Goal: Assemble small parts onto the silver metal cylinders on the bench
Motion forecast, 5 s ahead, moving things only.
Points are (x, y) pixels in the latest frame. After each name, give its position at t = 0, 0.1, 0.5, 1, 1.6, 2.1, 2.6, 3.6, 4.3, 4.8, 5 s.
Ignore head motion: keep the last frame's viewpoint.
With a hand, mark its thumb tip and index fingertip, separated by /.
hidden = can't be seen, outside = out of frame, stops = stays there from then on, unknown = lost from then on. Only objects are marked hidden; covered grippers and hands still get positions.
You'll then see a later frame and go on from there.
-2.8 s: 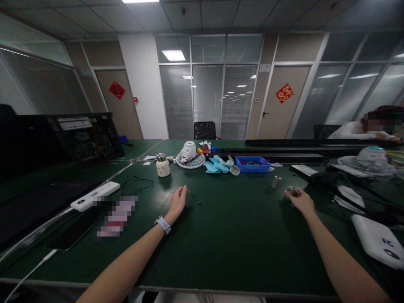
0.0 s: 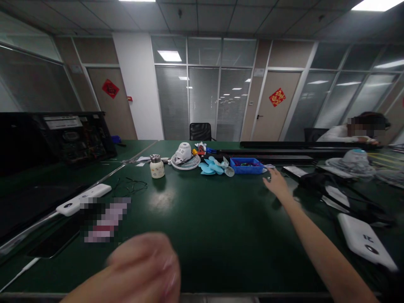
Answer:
silver metal cylinder: (269, 179) (264, 180) (243, 185) (212, 191) (216, 201) (221, 202) (288, 203) stops
small dark part: hidden hidden hidden hidden hidden hidden (194, 207) (236, 178) hidden hidden hidden
right hand: (266, 177)/(269, 168) (263, 177)/(266, 169) (266, 182)/(267, 178) (209, 198)/(210, 185) (209, 204)/(213, 197) (216, 208)/(219, 199) (279, 202)/(286, 199) (236, 185)/(236, 183) (284, 194)/(289, 195) (293, 195)/(295, 189) (283, 199)/(285, 191)

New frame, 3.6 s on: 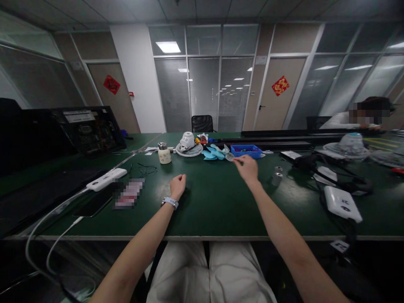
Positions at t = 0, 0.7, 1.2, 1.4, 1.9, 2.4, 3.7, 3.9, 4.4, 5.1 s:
silver metal cylinder: (278, 170) (278, 170) (278, 170) (277, 172) (247, 166) (204, 182) (240, 170) (260, 172) (262, 173) (264, 174)
small dark part: (234, 158) hidden hidden hidden hidden hidden (188, 185) (188, 185) (188, 185) (221, 163)
left hand: (184, 175)/(185, 183) (185, 176)/(186, 184) (185, 176)/(186, 184) (185, 176)/(186, 184) (188, 175)/(189, 183) (202, 178)/(202, 177) (185, 175)/(187, 181) (185, 175)/(187, 182) (181, 175)/(182, 183) (175, 176)/(176, 183)
right hand: (233, 164)/(234, 163) (276, 172)/(280, 173) (284, 173)/(287, 169) (276, 178)/(279, 172) (248, 165)/(251, 163) (197, 186)/(199, 180) (235, 171)/(239, 169) (256, 172)/(260, 170) (246, 170)/(261, 162) (224, 165)/(224, 165)

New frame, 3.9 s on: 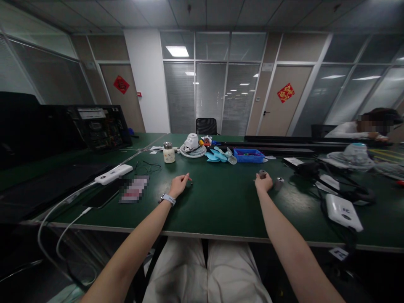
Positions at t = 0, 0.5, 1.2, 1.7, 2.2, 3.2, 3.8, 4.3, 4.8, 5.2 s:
silver metal cylinder: (278, 183) (278, 183) (278, 183) hidden hidden hidden (283, 180) (207, 178) stops
small dark part: (192, 183) (192, 183) (224, 164) hidden hidden hidden hidden hidden hidden hidden
left hand: (189, 174)/(191, 181) (185, 174)/(186, 182) (180, 174)/(180, 181) (177, 173)/(177, 180) (178, 173)/(177, 181) (176, 173)/(176, 180) (176, 174)/(177, 181) (195, 176)/(197, 175) (205, 173)/(204, 169) (192, 180)/(188, 176)
right hand: (258, 175)/(262, 173) (248, 172)/(263, 166) (227, 166)/(227, 166) (270, 171)/(271, 172) (270, 172)/(272, 172) (269, 172)/(270, 174) (274, 178)/(281, 178) (203, 182)/(204, 176) (199, 182)/(203, 178) (203, 184)/(208, 177)

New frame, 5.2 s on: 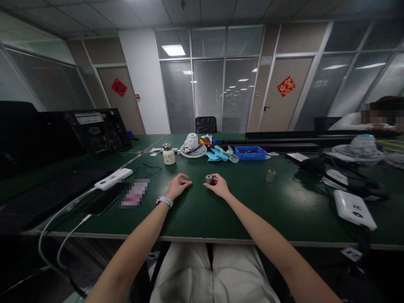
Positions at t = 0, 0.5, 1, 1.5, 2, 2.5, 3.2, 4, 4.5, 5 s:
silver metal cylinder: (210, 179) (210, 182) (222, 177) (224, 178) (232, 172) (287, 175) (282, 182) stops
small dark part: hidden (191, 185) (191, 185) (191, 185) (191, 185) (191, 185) (191, 185) (273, 165) (282, 176) hidden
left hand: (193, 182)/(189, 178) (190, 180)/(188, 175) (189, 179)/(189, 177) (189, 178)/(189, 177) (189, 179)/(188, 178) (189, 179)/(188, 179) (181, 178)/(181, 176) stops
right hand: (204, 186)/(209, 178) (208, 181)/(210, 178) (223, 171)/(218, 175) (224, 172)/(221, 174) (230, 166)/(230, 168) (285, 171)/(289, 172) (213, 178)/(214, 172) (272, 166)/(272, 164) (284, 177)/(286, 176) (267, 174)/(272, 172)

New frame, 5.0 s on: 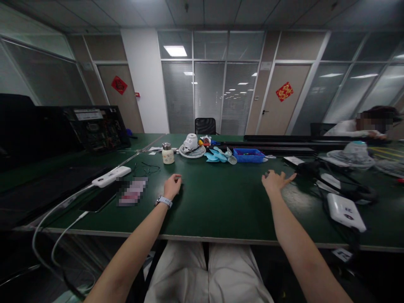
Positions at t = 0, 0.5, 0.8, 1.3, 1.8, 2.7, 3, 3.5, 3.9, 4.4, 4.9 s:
silver metal cylinder: (267, 175) (213, 179) (208, 178) (206, 180) (208, 180) (217, 177) (216, 178) (217, 179) (219, 179) (224, 176) (261, 176)
left hand: (180, 179)/(181, 177) (195, 176)/(195, 173) (205, 176)/(204, 171) (203, 173)/(201, 168) (192, 182)/(188, 177) (186, 174)/(185, 174) stops
right hand: (264, 176)/(269, 174) (213, 177)/(217, 166) (203, 181)/(207, 169) (200, 183)/(203, 177) (201, 184)/(206, 179) (219, 174)/(214, 174) (217, 173)/(214, 174) (219, 175)/(213, 175) (217, 174)/(216, 176) (223, 173)/(224, 172) (259, 174)/(263, 171)

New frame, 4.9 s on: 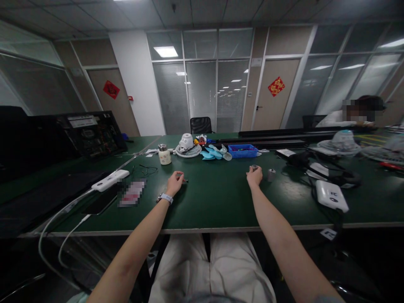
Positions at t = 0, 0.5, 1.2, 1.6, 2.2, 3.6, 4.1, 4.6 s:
silver metal cylinder: (271, 175) (271, 175) (271, 175) hidden hidden (200, 175) (195, 177) (199, 177)
left hand: (184, 175)/(183, 174) (183, 175)/(183, 174) (182, 175)/(182, 174) (182, 176)/(182, 174) (182, 176)/(182, 174) (191, 174)/(191, 170) (193, 170)/(192, 168) (189, 180)/(187, 173)
right hand: (252, 167)/(256, 164) (241, 168)/(253, 160) (190, 177)/(191, 178) (254, 159)/(255, 162) (261, 163)/(262, 164) (197, 177)/(198, 171) (189, 182)/(192, 177) (195, 181)/(198, 176)

